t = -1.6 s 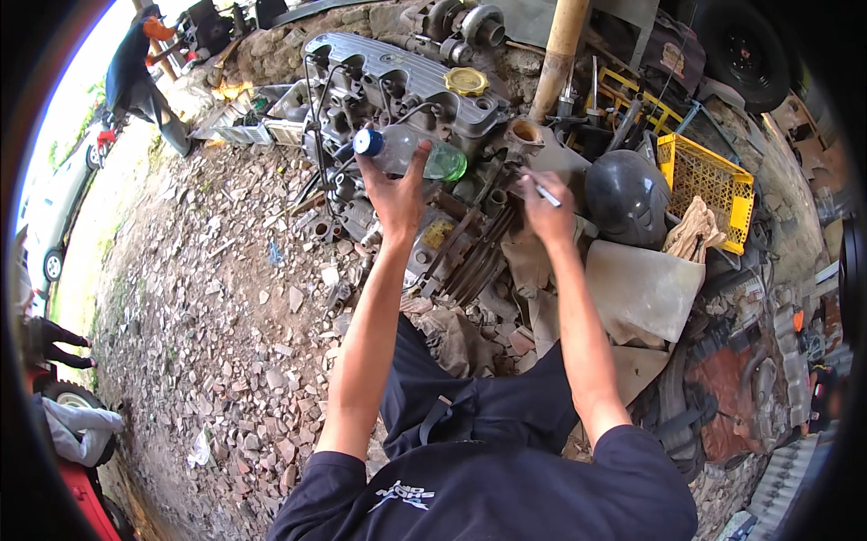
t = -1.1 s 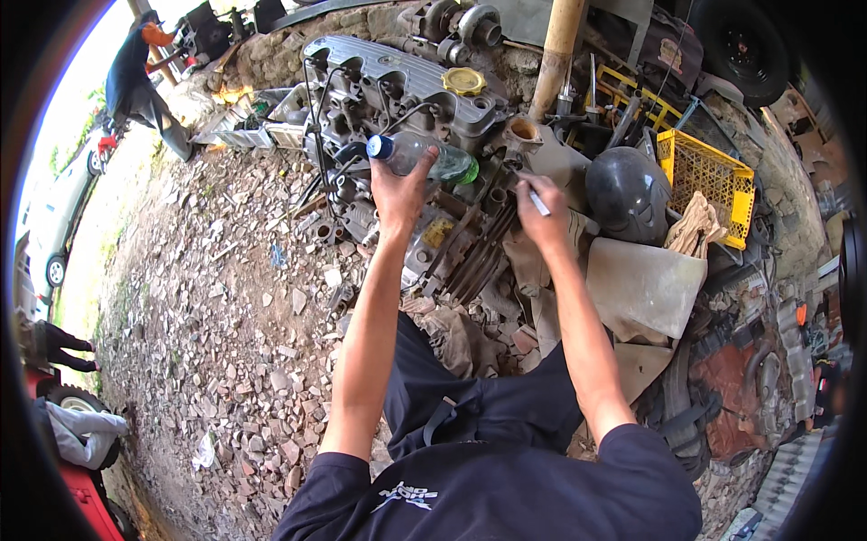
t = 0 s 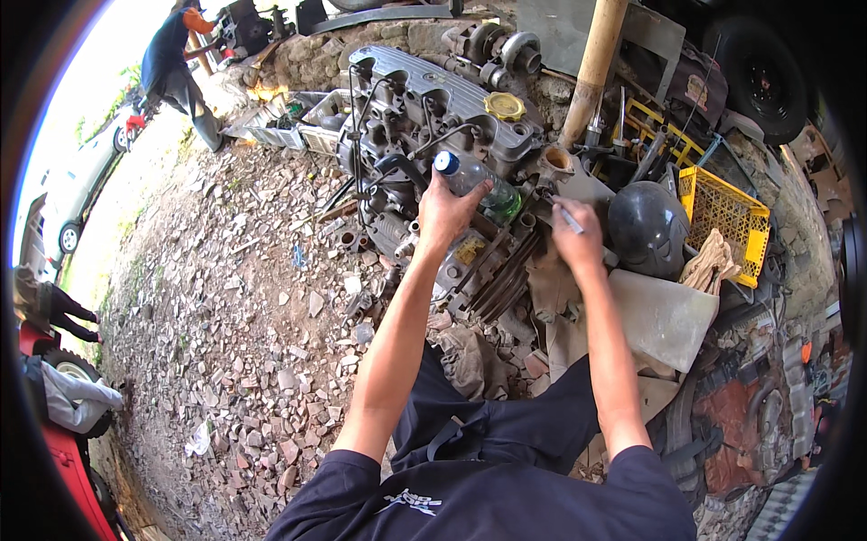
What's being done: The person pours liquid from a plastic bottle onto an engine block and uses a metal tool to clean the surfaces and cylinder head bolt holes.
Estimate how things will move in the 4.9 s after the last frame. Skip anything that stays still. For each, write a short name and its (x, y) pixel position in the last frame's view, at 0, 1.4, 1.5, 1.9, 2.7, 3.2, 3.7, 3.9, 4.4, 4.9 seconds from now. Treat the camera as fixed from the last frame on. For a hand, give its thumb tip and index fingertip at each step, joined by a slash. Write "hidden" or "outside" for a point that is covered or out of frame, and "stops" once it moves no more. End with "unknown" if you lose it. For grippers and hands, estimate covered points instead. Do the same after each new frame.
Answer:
thin metal cleaning tool: (566, 215) (559, 226) (549, 219) (559, 225) (547, 224) (553, 232) (545, 227) (545, 219) stops
right hand: (553, 208)/(554, 200) (549, 211)/(550, 200) (549, 210)/(551, 198) (547, 214)/(550, 202) (544, 209)/(549, 197) (546, 224)/(548, 207) (538, 224)/(537, 216) (539, 214)/(538, 210) (535, 207)/(535, 206) (533, 215)/(535, 213)

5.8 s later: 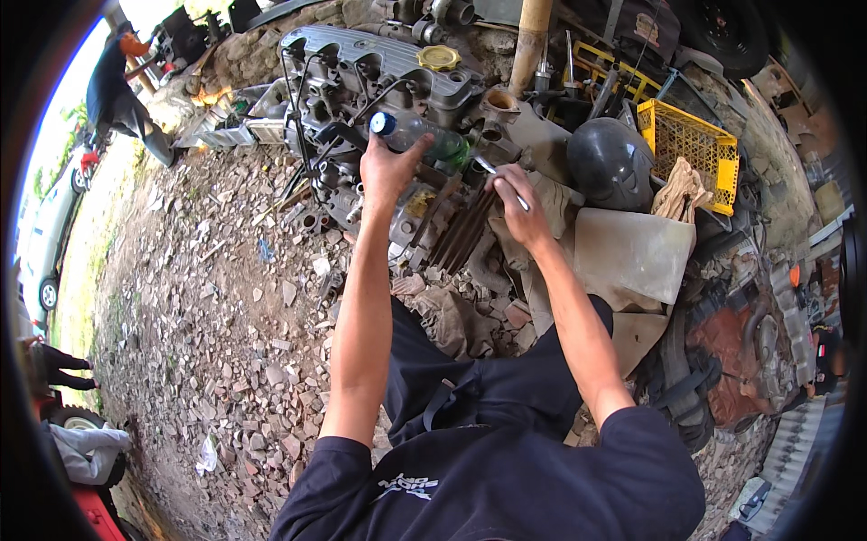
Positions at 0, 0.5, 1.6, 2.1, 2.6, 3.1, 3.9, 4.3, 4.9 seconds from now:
clear plastic bottle with blue cap and green liquid: (421, 139) (432, 128) (483, 306) (481, 311) (485, 318) (494, 323) stops
thin metal cleaning tool: (503, 184) (545, 187) (534, 272) (542, 261) (539, 248) (541, 244) (517, 216) (514, 217) (522, 220)
left hand: (433, 138)/(393, 129) (449, 122)/(400, 102) (492, 316)/(470, 292) (491, 317)/(476, 291) (496, 319)/(488, 307) (510, 272)/(505, 267) (522, 220)/(518, 220) (515, 223)/(510, 214) (521, 227)/(513, 220)
right hand: (499, 180)/(492, 183) (567, 192)/(535, 169) (562, 264)/(528, 264) (574, 253)/(534, 251) (578, 244)/(537, 242) (576, 242)/(537, 237) (551, 235)/(557, 219) (528, 220)/(536, 208) (538, 218)/(542, 193)

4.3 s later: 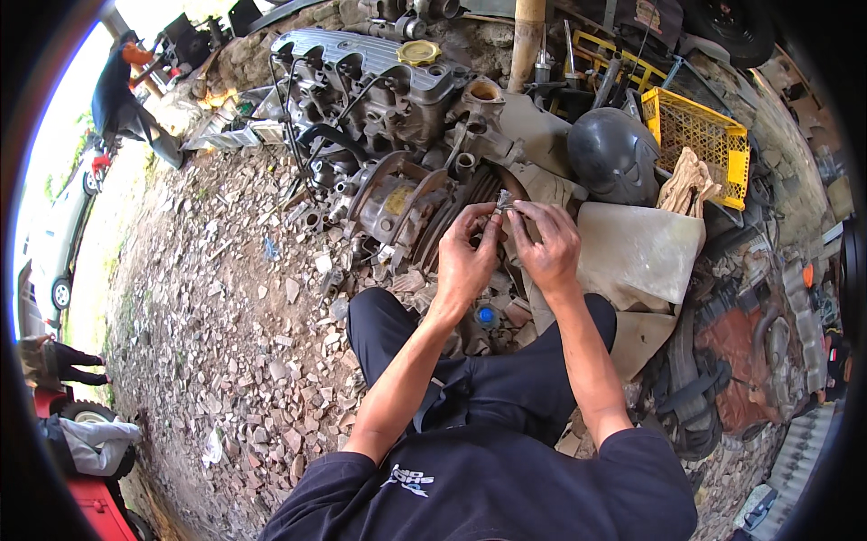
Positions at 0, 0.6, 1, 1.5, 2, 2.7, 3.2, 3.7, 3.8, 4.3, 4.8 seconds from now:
thin metal cleaning tool: (499, 212) (506, 216) (511, 227) (511, 235) (512, 244) (485, 250) (480, 254) (496, 256) (507, 250) (505, 247) (514, 242)
left hand: (499, 219)/(495, 210) (506, 223)/(499, 215) (523, 233)/(510, 219) (522, 240)/(509, 230) (524, 248)/(514, 237) (524, 257)/(513, 243) (525, 262)/(513, 252) (534, 253)/(522, 245) (531, 243)/(524, 237) (499, 219)/(511, 218) (491, 223)/(484, 216)
right hand: (513, 215)/(520, 203) (523, 213)/(525, 187) (530, 224)/(526, 195) (535, 235)/(532, 215) (539, 243)/(541, 228) (534, 255)/(537, 242) (531, 256)/(529, 255) (551, 237)/(540, 239) (563, 229)/(544, 229) (503, 274)/(493, 278) (518, 274)/(508, 273)

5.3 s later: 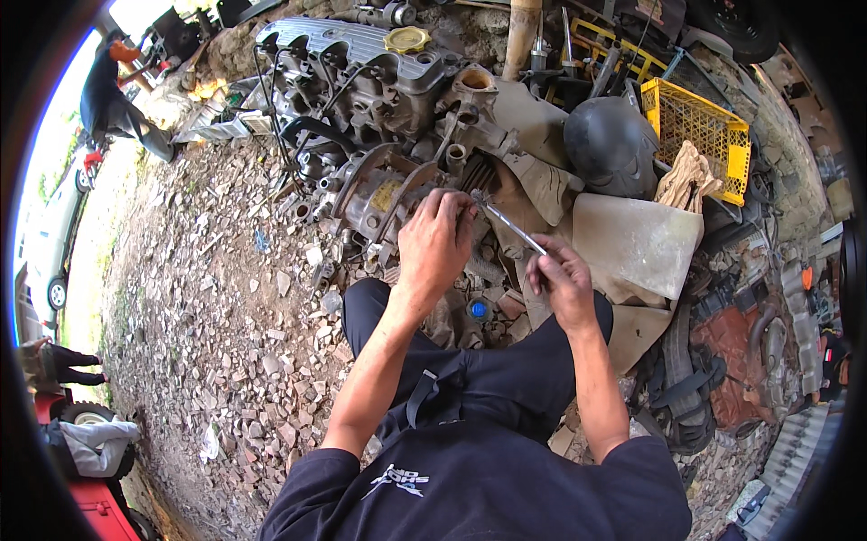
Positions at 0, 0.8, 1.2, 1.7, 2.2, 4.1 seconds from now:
thin metal cleaning tool: (513, 227) (485, 157) (481, 153) (487, 156) (501, 155) (482, 173)
left hand: (470, 210)/(464, 201) (436, 168)/(423, 155) (438, 173)/(428, 161) (442, 181)/(435, 168) stops
right hand: (541, 257)/(530, 235) (480, 160)/(480, 139) (478, 152)/(475, 131) (478, 156)/(475, 137) (486, 155)/(475, 146) (482, 179)/(471, 166)

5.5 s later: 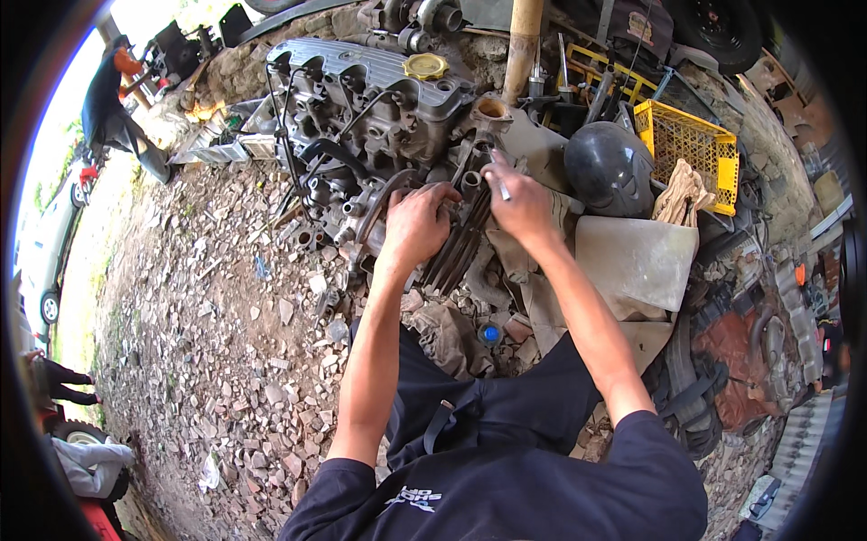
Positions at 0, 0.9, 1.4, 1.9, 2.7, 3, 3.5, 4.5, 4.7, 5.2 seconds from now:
clear plastic bottle with blue cap and green liquid: (488, 339) (488, 339) (488, 339) (488, 339) (488, 339) (488, 339) (488, 339) (520, 187) (503, 189) (482, 189)
thin metal cleaning tool: (500, 180) (488, 192) (525, 162) (496, 193) (484, 148) (498, 148) hidden hidden hidden (547, 164)
left hand: (445, 208)/(455, 196) (444, 206)/(457, 199) (447, 208)/(456, 202) (446, 205)/(456, 199) (447, 206)/(460, 200) (447, 204)/(456, 194) (445, 205)/(456, 194) (541, 228)/(490, 180) (532, 196)/(484, 177) (502, 157)/(486, 179)
right hand: (485, 179)/(480, 178) (482, 188)/(482, 189) (513, 162)/(511, 162) (494, 199)/(484, 187) (468, 150)/(465, 146) (483, 145)/(482, 141) (505, 279)/(506, 279) (509, 150)/(526, 140) (527, 134)/(530, 139) (533, 160)/(531, 172)

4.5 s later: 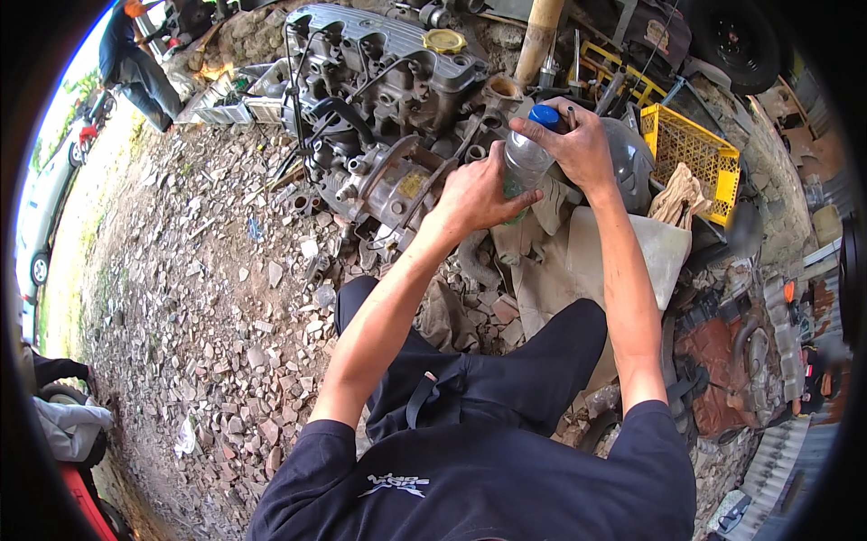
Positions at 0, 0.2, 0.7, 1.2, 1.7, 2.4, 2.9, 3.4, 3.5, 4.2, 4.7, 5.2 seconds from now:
clear plastic bottle with blue cap and green liquid: (526, 160) (508, 162) (489, 160) (417, 122) (443, 109) (446, 102) (470, 104) (414, 139) (398, 123) (399, 100) stops
thin metal cleaning tool: hidden hidden (551, 148) (535, 160) (543, 171) (553, 185) (562, 140) (502, 117) (507, 119) (509, 117) (492, 107) (502, 83)
left hand: (541, 206)/(494, 156) (534, 174)/(488, 153) (510, 133)/(491, 155) (429, 134)/(404, 99) (417, 130)/(423, 84) (411, 132)/(420, 82) (475, 125)/(418, 74) (443, 159)/(390, 116) (426, 135)/(358, 104) (426, 110)/(391, 92) stops
right hand: (519, 125)/(535, 120) (536, 114)/(538, 120) (539, 142)/(535, 154) (521, 153)/(520, 168) (528, 164)/(531, 185) (559, 147)/(532, 169) (565, 131)/(553, 135) (491, 111)/(491, 108) (489, 114)/(490, 111) (494, 105)/(491, 104) (478, 99)/(479, 95) (483, 81)/(485, 77)

